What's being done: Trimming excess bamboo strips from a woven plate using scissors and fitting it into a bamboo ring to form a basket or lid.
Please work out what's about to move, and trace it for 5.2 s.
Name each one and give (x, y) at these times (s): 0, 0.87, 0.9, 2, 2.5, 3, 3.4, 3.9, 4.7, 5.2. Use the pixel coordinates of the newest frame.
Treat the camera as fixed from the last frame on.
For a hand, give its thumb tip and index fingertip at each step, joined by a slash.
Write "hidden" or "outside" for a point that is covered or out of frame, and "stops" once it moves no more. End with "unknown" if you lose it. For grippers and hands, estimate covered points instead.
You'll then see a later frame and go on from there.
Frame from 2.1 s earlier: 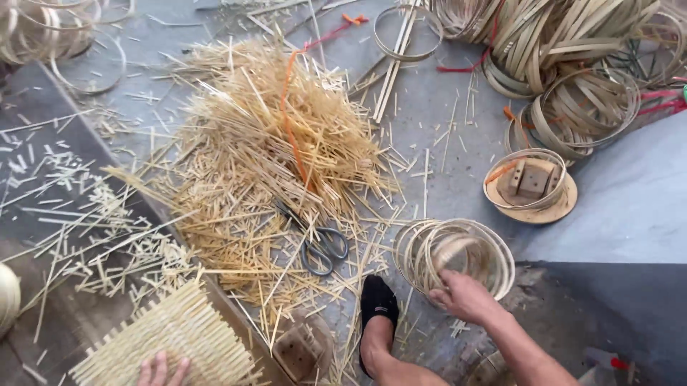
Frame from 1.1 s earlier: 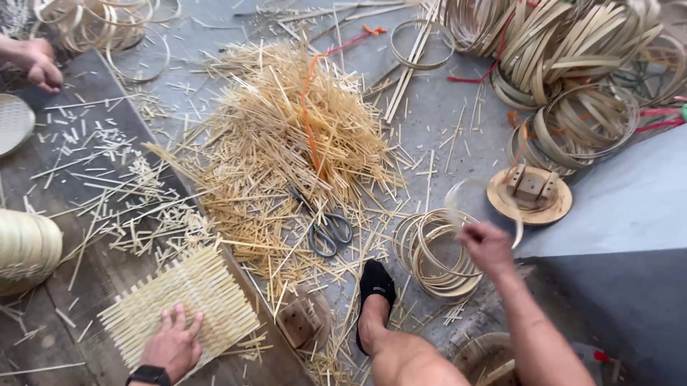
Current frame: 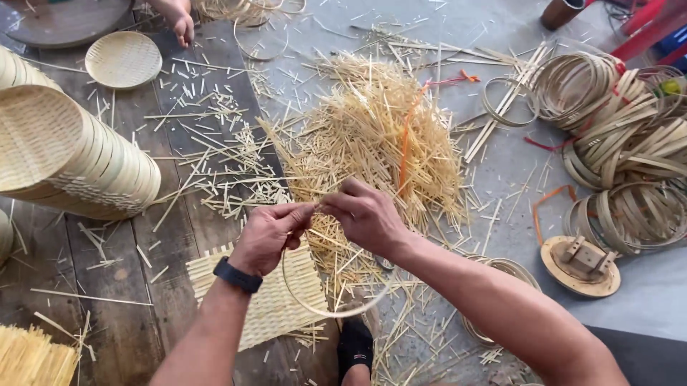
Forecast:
thin bamboo ring: (336, 263) (273, 253) (268, 254) (271, 273) stops
woven bamboo plate mat: (261, 292) (261, 292) (261, 292) (261, 292) (261, 292) (261, 292) (261, 292) (261, 292) (261, 274) (262, 270)
left hand: (303, 212)/(314, 217) (221, 240)/(251, 249) (210, 244)/(238, 249) (235, 284)/(230, 283) (236, 284)/(231, 286) (238, 286)/(231, 285) (242, 285)/(236, 283) (240, 287)/(236, 286) (253, 240)/(257, 236) (249, 242)/(257, 236)
right hand: (324, 215)/(324, 209) (306, 200)/(305, 212) (312, 203)/(303, 216) (304, 255)/(307, 245) (304, 255)/(308, 250) (304, 255)/(308, 249) (307, 254)/(312, 247) (308, 255)/(312, 248) (280, 307)/(289, 321) (282, 305)/(287, 311)

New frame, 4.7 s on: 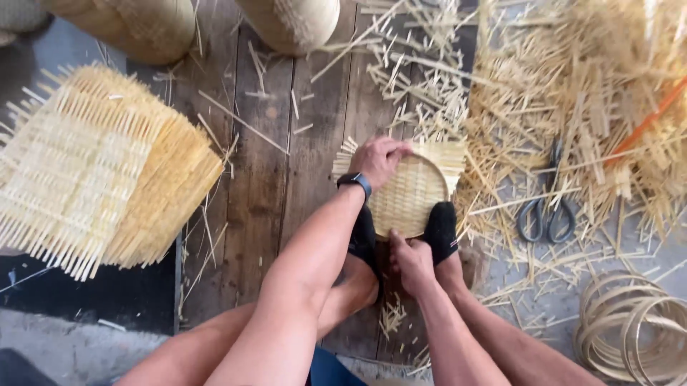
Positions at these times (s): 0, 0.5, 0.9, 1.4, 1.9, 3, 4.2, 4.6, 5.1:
thin bamboo ring: (405, 195) (408, 191) (397, 190) (398, 190) (398, 199) (418, 175) (429, 199) stops
woven bamboo plate mat: (405, 193) (407, 192) (396, 196) (394, 200) (394, 207) (397, 170) (418, 190) (418, 194) (415, 197)
round dark wooden mold: hidden hidden hidden hidden hidden (418, 173) (432, 197) (436, 198) (437, 202)
large metal scissors: (549, 202) (549, 202) (549, 202) (549, 202) (549, 202) (553, 194) (509, 235) (489, 216) (501, 207)
left hand: (404, 148)/(409, 145) (398, 146)/(409, 145) (397, 147)/(402, 148) (388, 149)/(378, 137) (360, 177)/(357, 178) (393, 201)/(398, 186) (450, 217)/(424, 167) (453, 217)/(431, 166) (441, 225)/(447, 172)
right hand: (392, 227)/(392, 244) (395, 227)/(394, 233) (417, 150)/(420, 147) (407, 138)/(402, 138) (368, 157)/(388, 155) (533, 224)/(558, 212) (493, 246)/(511, 253) (491, 230)/(511, 226) (506, 215)/(520, 217)

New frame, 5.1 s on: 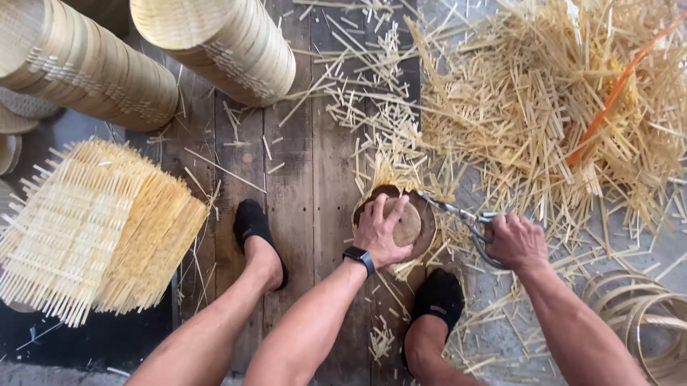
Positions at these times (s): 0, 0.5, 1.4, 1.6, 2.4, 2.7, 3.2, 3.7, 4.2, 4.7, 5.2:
thin bamboo ring: (394, 226) (389, 218) (389, 218) (396, 221) (385, 214) (388, 216) (384, 213) (382, 213) (385, 220) (382, 220) (397, 230)
round dark wooden mold: (399, 225) (391, 215) (391, 218) (397, 221) (387, 215) (389, 216) (386, 213) (383, 212) (387, 221) (380, 220) (397, 231)
large metal scissors: (470, 222) (470, 213) (462, 214) (451, 215) (458, 209) (443, 204) (437, 199) (437, 201) (437, 202) (500, 200) (501, 211)
left hand: (409, 248)/(403, 196) (415, 241)/(401, 189) (406, 253)/(412, 207) (416, 245)/(397, 198) (404, 245)/(401, 196) (402, 246)/(406, 202) (403, 234)/(388, 184) (398, 236)/(391, 188) (383, 252)/(406, 207) (376, 190)/(367, 176) (409, 192)/(403, 189)
right hand: (483, 229)/(499, 230) (480, 224)/(498, 215) (480, 225)/(492, 218) (460, 229)/(484, 207) (479, 219)/(490, 214) (454, 216)/(476, 201) (454, 215)/(472, 199) (450, 214)/(473, 203) (452, 217)/(471, 198) (486, 224)/(518, 220) (432, 220)/(435, 221)

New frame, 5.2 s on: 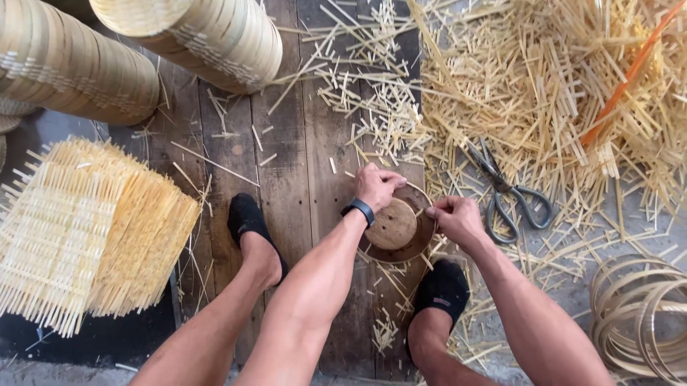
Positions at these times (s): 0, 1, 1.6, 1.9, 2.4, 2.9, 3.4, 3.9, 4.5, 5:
thin bamboo ring: (393, 222) (388, 216) (384, 212) (397, 215) (357, 208) (364, 174) outside outside stops
woven bamboo plate mat: (393, 222) (388, 216) (384, 212) (396, 209) (357, 208) (364, 174) outside outside stops
round dark wooden mold: (393, 223) (389, 208) (394, 208) (411, 211) (483, 212) (502, 218) (502, 219) (500, 212) (500, 210) (389, 197)
left hand: (404, 182)/(399, 179) (347, 214)/(356, 214) (355, 235)/(358, 232) (376, 217)/(380, 195) (321, 177)/(325, 180) (367, 221)/(374, 204) (125, 20)/(146, 9) (116, 37)/(131, 39) (173, 62)/(151, 28) (319, 202)/(317, 185)
right hand: (430, 210)/(432, 211) (430, 228)/(425, 228) (424, 230)/(436, 212) (395, 234)/(416, 214) (474, 229)/(498, 202) (480, 228)/(536, 204) (479, 234)/(532, 208) (476, 230)/(530, 205) (483, 225)/(526, 206) (403, 217)/(402, 213)

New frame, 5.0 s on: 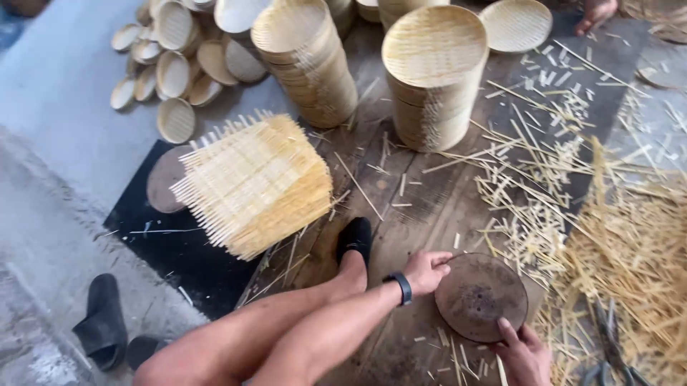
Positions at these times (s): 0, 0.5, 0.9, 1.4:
square woven bamboo mat: (238, 177) (232, 166) (459, 275) (468, 288)
left hand: (444, 260)/(445, 247) (245, 174)/(244, 174) (448, 302)/(447, 294) (433, 264)/(427, 257)
right hand: (505, 318)/(501, 316) (527, 330)/(522, 331) (540, 315)/(512, 308) (510, 309)/(514, 302)

